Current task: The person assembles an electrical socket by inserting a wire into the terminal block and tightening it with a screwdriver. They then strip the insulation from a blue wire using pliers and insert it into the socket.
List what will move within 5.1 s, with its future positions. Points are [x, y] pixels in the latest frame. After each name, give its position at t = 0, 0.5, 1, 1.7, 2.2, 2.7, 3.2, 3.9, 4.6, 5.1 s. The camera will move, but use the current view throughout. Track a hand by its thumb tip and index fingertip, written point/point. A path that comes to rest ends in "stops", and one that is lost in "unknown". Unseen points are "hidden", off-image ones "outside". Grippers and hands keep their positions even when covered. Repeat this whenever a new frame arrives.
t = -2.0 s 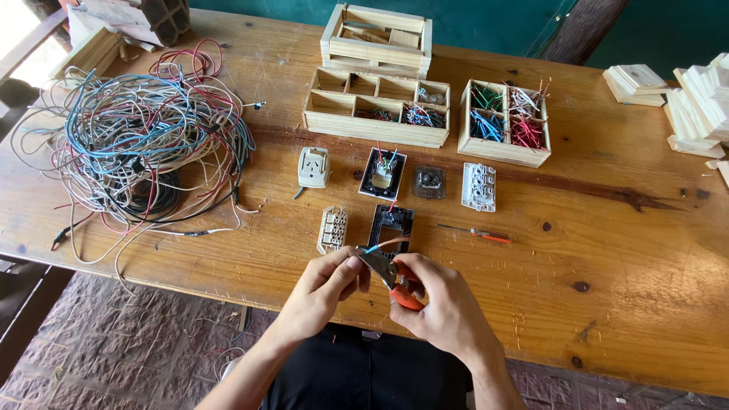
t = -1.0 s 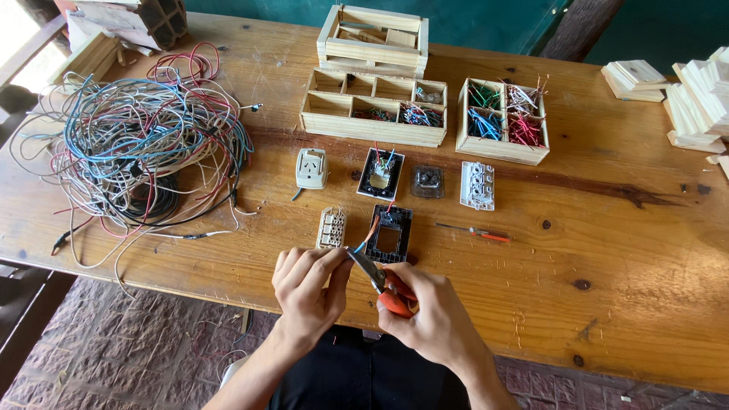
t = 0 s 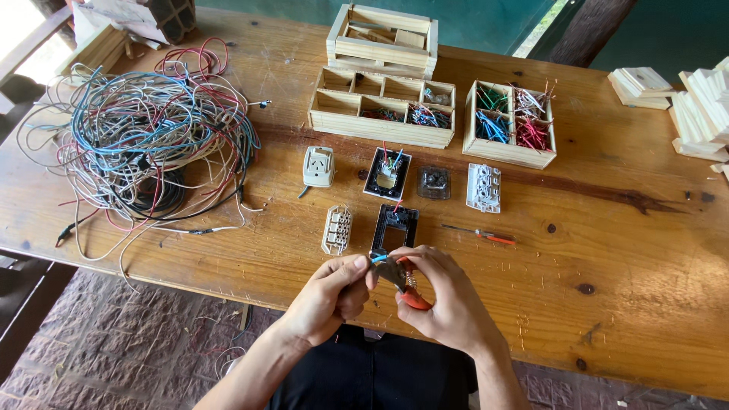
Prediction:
orange-handled cutting pliers: [404, 285] [397, 287] [391, 287] [386, 285] [389, 277] [407, 268] [399, 286] [395, 282] [409, 283] [426, 282]
short blue wire with stripped end: [378, 259] [368, 262] [356, 261] [353, 258] [350, 252] [351, 232] [374, 249] [366, 248] [379, 225] [379, 95]
left hand: [365, 259]/[368, 288] [376, 268]/[377, 276] [372, 264]/[325, 283] [369, 262]/[323, 277] [370, 256]/[320, 271] [341, 238]/[337, 276] [371, 258]/[369, 271] [378, 257]/[325, 269] [394, 247]/[393, 243] [392, 97]/[390, 95]
right hand: [399, 298]/[391, 259] [392, 302]/[381, 280] [384, 308]/[375, 293] [384, 303]/[383, 285] [384, 293]/[393, 272] [402, 291]/[411, 287] [391, 305]/[392, 286] [391, 305]/[393, 295] [411, 303]/[419, 279] [415, 292]/[425, 272]

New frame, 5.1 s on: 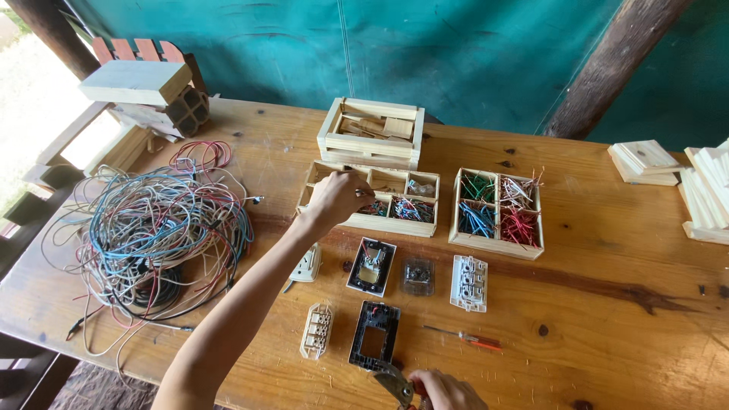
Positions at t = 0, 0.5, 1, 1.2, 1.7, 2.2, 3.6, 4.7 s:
orange-handled cutting pliers: [407, 393] [430, 401] [455, 408] outside outside outside [417, 396] [417, 396]
short blue wire with stripped end: [362, 195] [327, 254] [346, 407] outside outside [311, 374] [300, 365] [332, 398]
left hand: [374, 197]/[373, 194] [333, 227]/[348, 232] outside outside outside [311, 367]/[334, 363] [290, 350]/[311, 332] [326, 408]/[316, 403]
right hand: [391, 409]/[407, 380] outside/[426, 379] outside/[415, 404] outside/[410, 407] outside outside/[416, 396] outside/[362, 376] outside/[337, 398]

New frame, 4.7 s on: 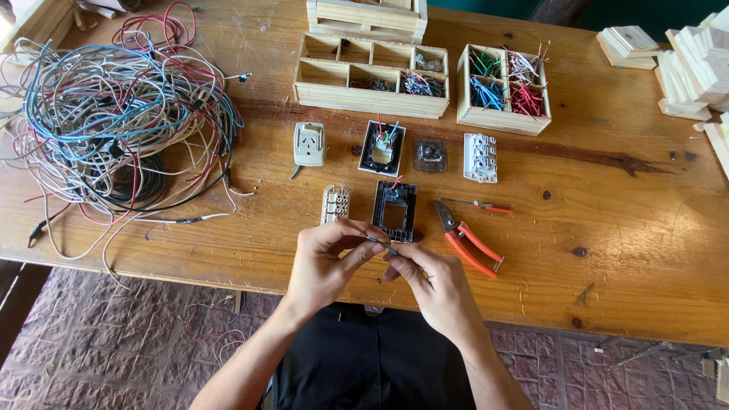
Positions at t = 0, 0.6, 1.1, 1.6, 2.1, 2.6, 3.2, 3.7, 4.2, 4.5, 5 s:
short blue wire with stripped end: [383, 245] [406, 264] [381, 242] [383, 243] [391, 254] [377, 243] [379, 248] [388, 251] [409, 224] [411, 225] [418, 225]
left hand: [382, 251]/[371, 246] [390, 265]/[411, 258] [383, 244]/[388, 232] [388, 247]/[390, 236] [388, 248]/[397, 239] [376, 238]/[380, 240] [376, 241]/[381, 234] [379, 238]/[390, 237] [340, 228]/[332, 180] [349, 235]/[333, 180] [346, 246]/[334, 184]
right hand: [392, 265]/[382, 251] [398, 264]/[390, 261] [395, 267]/[390, 249] [393, 268]/[387, 253] [388, 272]/[386, 260] [389, 275]/[383, 252] [388, 280]/[381, 258] [389, 278]/[386, 263] [415, 252]/[408, 242] [419, 250]/[412, 232] [426, 241]/[419, 226]

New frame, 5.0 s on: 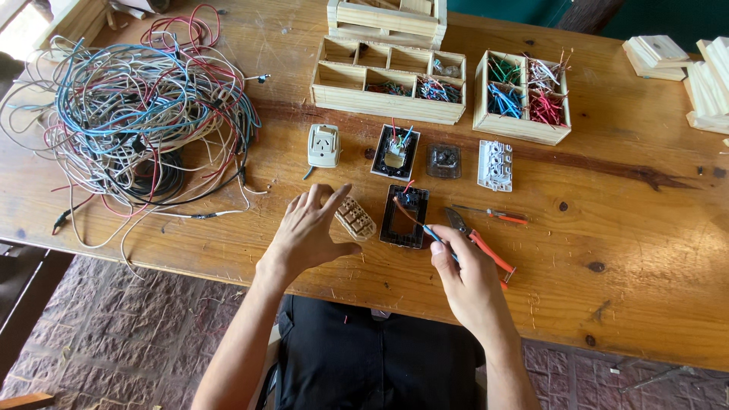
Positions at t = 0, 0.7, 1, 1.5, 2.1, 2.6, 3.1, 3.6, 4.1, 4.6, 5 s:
short blue wire with stripped end: [429, 231] [409, 245] [409, 245] [409, 251] [406, 249] [412, 251] [415, 245] [415, 250] [420, 247] [416, 246] [419, 241]
left hand: [356, 249]/[347, 187] [397, 241]/[399, 235] [392, 242]/[390, 242] [393, 240]/[394, 240] [391, 242]/[388, 245] [391, 238]/[394, 234] [391, 241]/[394, 233] [396, 252]/[397, 245] [394, 244]/[396, 235] [391, 243]/[391, 240] [384, 232]/[385, 230]
right hand: [437, 248]/[430, 232] [414, 253]/[417, 244] [420, 255]/[418, 244] [402, 271]/[412, 248] [416, 261]/[412, 271] [404, 263]/[416, 255] [418, 251]/[431, 246] [418, 257]/[421, 251] [415, 261]/[427, 236] [426, 251]/[430, 247] [429, 249]/[434, 242]

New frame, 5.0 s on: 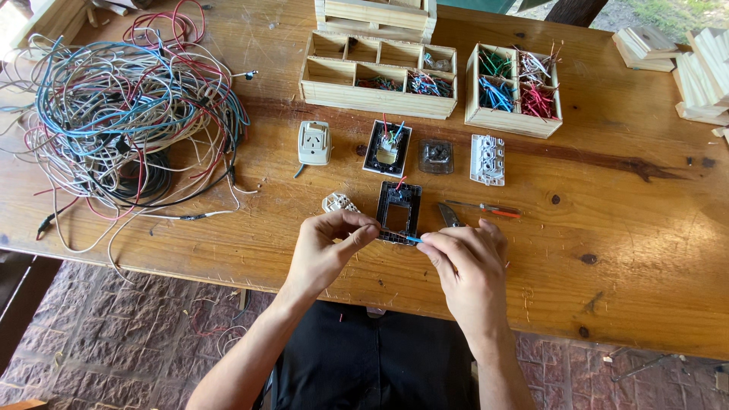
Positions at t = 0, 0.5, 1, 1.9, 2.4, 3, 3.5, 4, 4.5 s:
short blue wire with stripped end: [411, 238] [411, 243] [395, 270] [398, 260] [388, 242] [392, 246] [395, 241] [386, 239] [391, 247]
left hand: [376, 230]/[376, 228] [378, 237]/[376, 237] [373, 250]/[369, 246] [386, 247]/[393, 241] [387, 248]/[394, 250] [385, 251]/[394, 255] [386, 244]/[391, 239] [379, 238]/[385, 231] [384, 248]/[392, 246]
right hand: [421, 246]/[426, 239] [425, 248]/[425, 247] [401, 276]/[399, 291] [401, 258]/[386, 269] [414, 247]/[411, 225] [424, 242]/[422, 239] [428, 242]/[422, 244] [424, 240]/[422, 239] [420, 246]/[417, 245]

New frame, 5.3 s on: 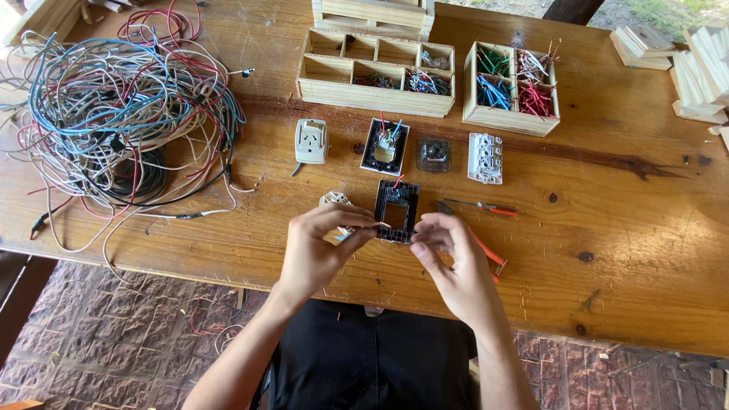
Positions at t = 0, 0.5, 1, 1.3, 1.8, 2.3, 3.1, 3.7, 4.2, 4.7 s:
short blue wire with stripped end: [353, 232] [381, 234] [420, 217] [404, 235] [402, 236] [402, 232] [393, 239] [395, 247] [394, 249] [399, 241]
beige socket terminal block: [337, 203] [337, 203] [346, 213] [358, 203] [355, 202] [357, 202] [352, 197] [356, 204] stops
left hand: [374, 231]/[376, 228] [364, 222]/[360, 214] [353, 239]/[343, 186] [371, 242]/[350, 173] [370, 241]/[343, 172] [371, 240]/[343, 173] [372, 226]/[335, 170] [370, 232]/[339, 170] [371, 226]/[337, 173] [376, 233]/[341, 174]
right hand: [415, 247]/[423, 221] [402, 254]/[397, 246] [443, 240]/[431, 227] [421, 243]/[415, 241] [422, 245]/[415, 249] [421, 242]/[418, 245] [412, 253]/[408, 258] [402, 255]/[405, 249] [399, 260]/[403, 255] [415, 249]/[407, 259]

